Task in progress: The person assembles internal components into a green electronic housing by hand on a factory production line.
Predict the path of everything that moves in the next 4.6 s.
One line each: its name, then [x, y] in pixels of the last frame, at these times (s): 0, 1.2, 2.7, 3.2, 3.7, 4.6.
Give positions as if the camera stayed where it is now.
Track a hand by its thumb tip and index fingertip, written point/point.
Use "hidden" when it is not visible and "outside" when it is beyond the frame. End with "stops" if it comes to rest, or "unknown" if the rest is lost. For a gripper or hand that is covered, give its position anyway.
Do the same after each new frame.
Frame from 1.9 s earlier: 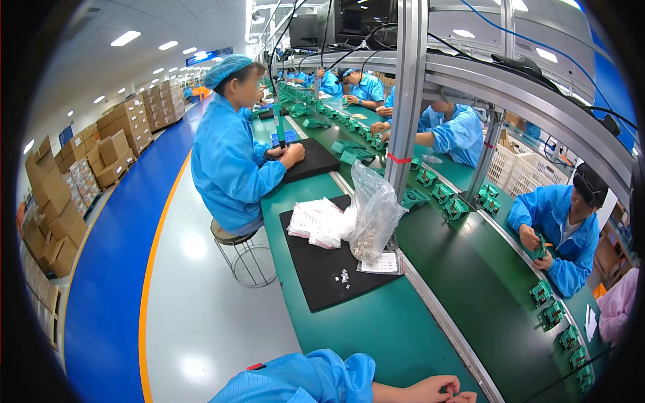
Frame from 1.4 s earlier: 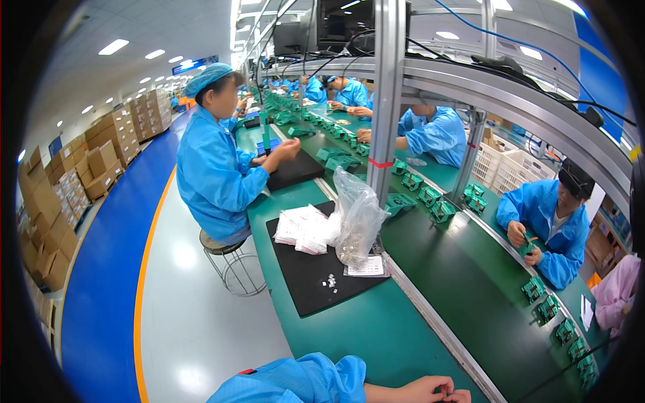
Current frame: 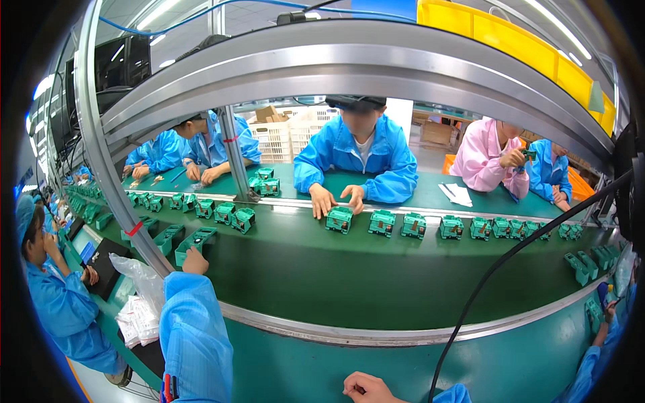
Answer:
green plastic housing with black speaker: [197, 245] outside [372, 392] hidden hidden hidden
left hand: [200, 258]/[194, 248] outside outside [194, 362]/[189, 354] [191, 355]/[187, 356] [362, 382]/[360, 389]
right hand: [351, 390]/[352, 391] [397, 382]/[388, 377] [419, 378]/[406, 376] unknown

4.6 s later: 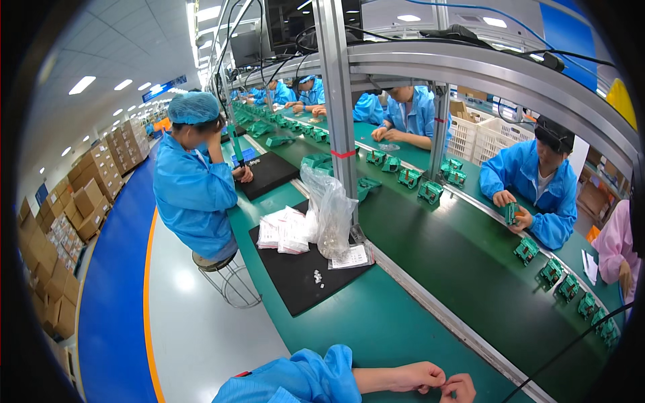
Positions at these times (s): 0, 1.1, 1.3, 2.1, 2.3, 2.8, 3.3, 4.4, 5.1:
green plastic housing with black speaker: [367, 187] [367, 187] [367, 187] [367, 187] [369, 188] [474, 293] [428, 381] [443, 396] [442, 397]
left hand: [445, 382]/[437, 387] [449, 378]/[443, 383] [448, 376]/[444, 382] [374, 211]/[370, 200] [369, 206]/[367, 202] [432, 286]/[438, 283] outside outside outside
right hand: [447, 389]/[447, 391] [452, 386]/[449, 386] [450, 386]/[448, 384] [440, 387]/[436, 385] [438, 388]/[433, 387] [476, 367]/[479, 373] [455, 388]/[463, 389] [459, 392]/[455, 390] [460, 391]/[460, 379]

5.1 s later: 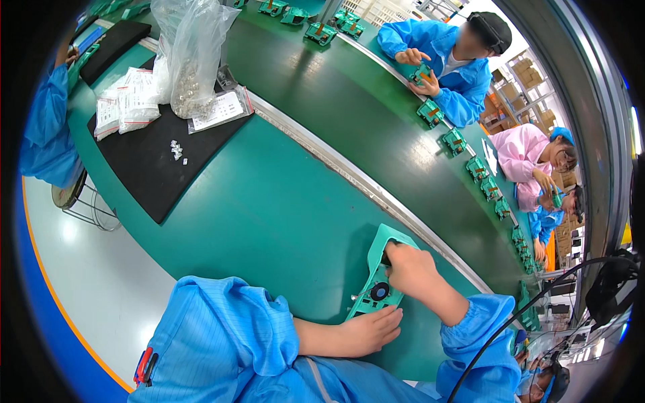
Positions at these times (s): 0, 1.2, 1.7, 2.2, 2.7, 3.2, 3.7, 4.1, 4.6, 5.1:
left hand: [378, 350]/[399, 329] [186, 167]/[185, 158] [301, 205]/[299, 202] [367, 241]/[368, 239] [365, 239]/[366, 241] [358, 244]/[361, 249] [365, 242]/[364, 245] [365, 243]/[363, 241] [359, 252]/[354, 247] [311, 112]/[310, 106]

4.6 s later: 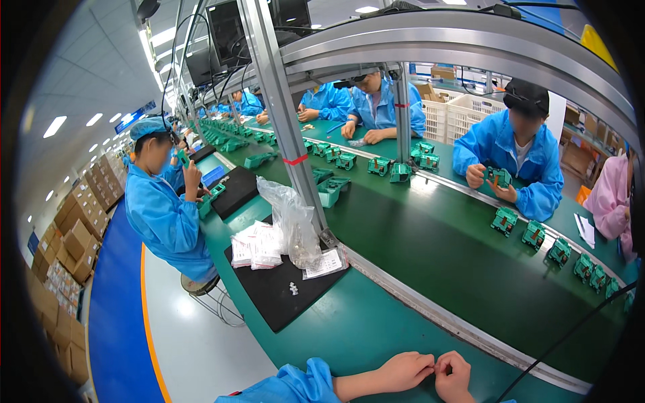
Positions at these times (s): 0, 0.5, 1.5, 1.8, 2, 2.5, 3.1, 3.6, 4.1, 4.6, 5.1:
green plastic housing with black speaker: [334, 189] [334, 189] [439, 220] [438, 364] [405, 373] [424, 380] [426, 380] [427, 379] [428, 378] stops
left hand: [431, 372]/[428, 367] [394, 259]/[394, 254] [403, 242]/[409, 231] [422, 342]/[427, 341] [425, 362]/[436, 364] outside outside outside outside stops
right hand: [443, 365]/[444, 369] [433, 367]/[433, 369] [420, 377]/[420, 374] outside [447, 401]/[448, 400] [458, 382]/[457, 375] [457, 384]/[453, 372] [457, 381]/[454, 372] [457, 379]/[455, 372] [460, 379]/[459, 373] [462, 380]/[462, 373]

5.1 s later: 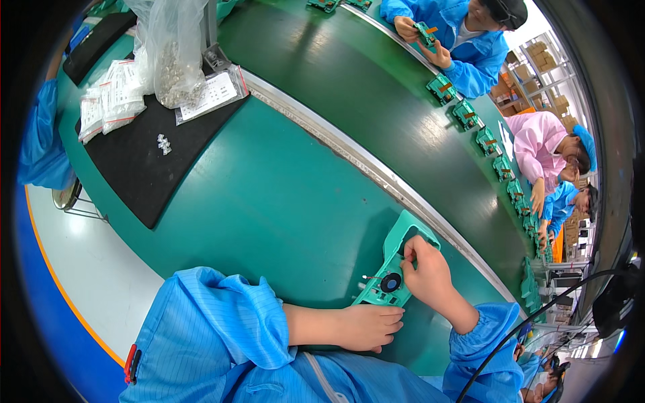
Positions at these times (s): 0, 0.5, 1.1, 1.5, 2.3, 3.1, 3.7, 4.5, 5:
green plastic housing with black speaker: [396, 267] [394, 265] [495, 297] hidden hidden hidden hidden hidden hidden
green plastic housing with black speaker: hidden outside outside outside outside outside outside [465, 282] [409, 282]
left hand: [376, 352]/[387, 334] [374, 349]/[386, 330] [238, 178]/[246, 152] [173, 153]/[172, 146] [399, 237]/[396, 238] [391, 242]/[387, 246] [291, 34]/[283, 19] [371, 230]/[389, 234] [378, 339]/[386, 333]
right hand: [408, 261]/[410, 253] [425, 267]/[416, 254] [488, 319]/[492, 321] [491, 293]/[504, 291] [401, 245]/[407, 236] [401, 245]/[403, 243] [401, 240]/[401, 241] [445, 291]/[454, 299] [404, 267]/[406, 260]

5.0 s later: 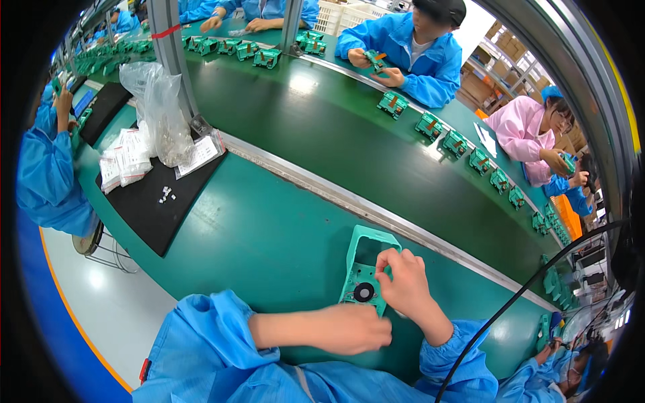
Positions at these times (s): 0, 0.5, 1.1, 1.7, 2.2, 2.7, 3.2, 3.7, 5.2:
green plastic housing with black speaker: [366, 278] [366, 278] [364, 277] [438, 269] [522, 324] hidden hidden hidden hidden
left hand: [368, 350]/[377, 344] [372, 367]/[390, 348] [372, 368]/[390, 347] [359, 336]/[373, 330] [180, 206]/[183, 195] [173, 199]/[171, 194] [357, 245]/[355, 241] [355, 252]/[353, 246] [362, 250]/[360, 258]
right hand: [383, 274]/[381, 267] [390, 271]/[387, 268] [392, 270]/[383, 255] [458, 296]/[459, 289] [516, 344]/[518, 346] [362, 311]/[351, 301] [356, 251]/[357, 239] [360, 250]/[362, 248] [368, 253]/[370, 255]

